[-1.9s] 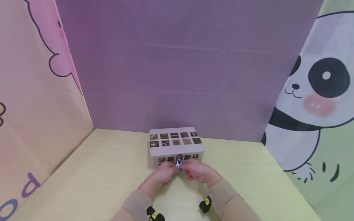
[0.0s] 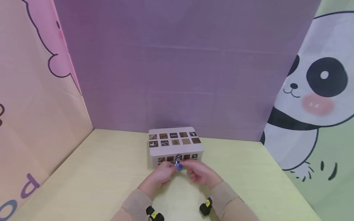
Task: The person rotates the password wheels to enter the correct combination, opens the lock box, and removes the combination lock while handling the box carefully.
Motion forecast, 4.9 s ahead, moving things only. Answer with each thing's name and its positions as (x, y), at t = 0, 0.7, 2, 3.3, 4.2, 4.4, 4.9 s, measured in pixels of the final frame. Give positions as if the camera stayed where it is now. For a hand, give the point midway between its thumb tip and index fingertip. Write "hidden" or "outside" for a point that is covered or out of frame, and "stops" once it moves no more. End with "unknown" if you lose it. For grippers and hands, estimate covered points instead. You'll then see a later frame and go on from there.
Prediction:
right hand: (181, 165) (180, 166) (179, 167) (188, 157) (181, 164) (180, 166) (179, 167)

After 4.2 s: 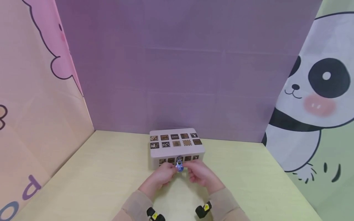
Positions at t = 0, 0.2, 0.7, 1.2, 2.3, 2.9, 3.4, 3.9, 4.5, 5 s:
right hand: (183, 166) (181, 167) (180, 169) (180, 169) (183, 164) (191, 158) (190, 158) (187, 163) (183, 167) (182, 169)

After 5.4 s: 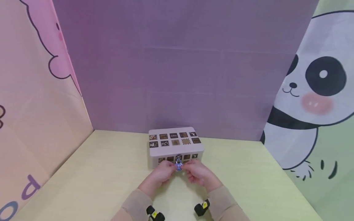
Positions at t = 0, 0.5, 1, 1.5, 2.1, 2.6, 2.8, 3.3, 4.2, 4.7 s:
right hand: (181, 168) (181, 168) (181, 168) (181, 168) (181, 168) (182, 165) (185, 162) (187, 161) (181, 167) (181, 167)

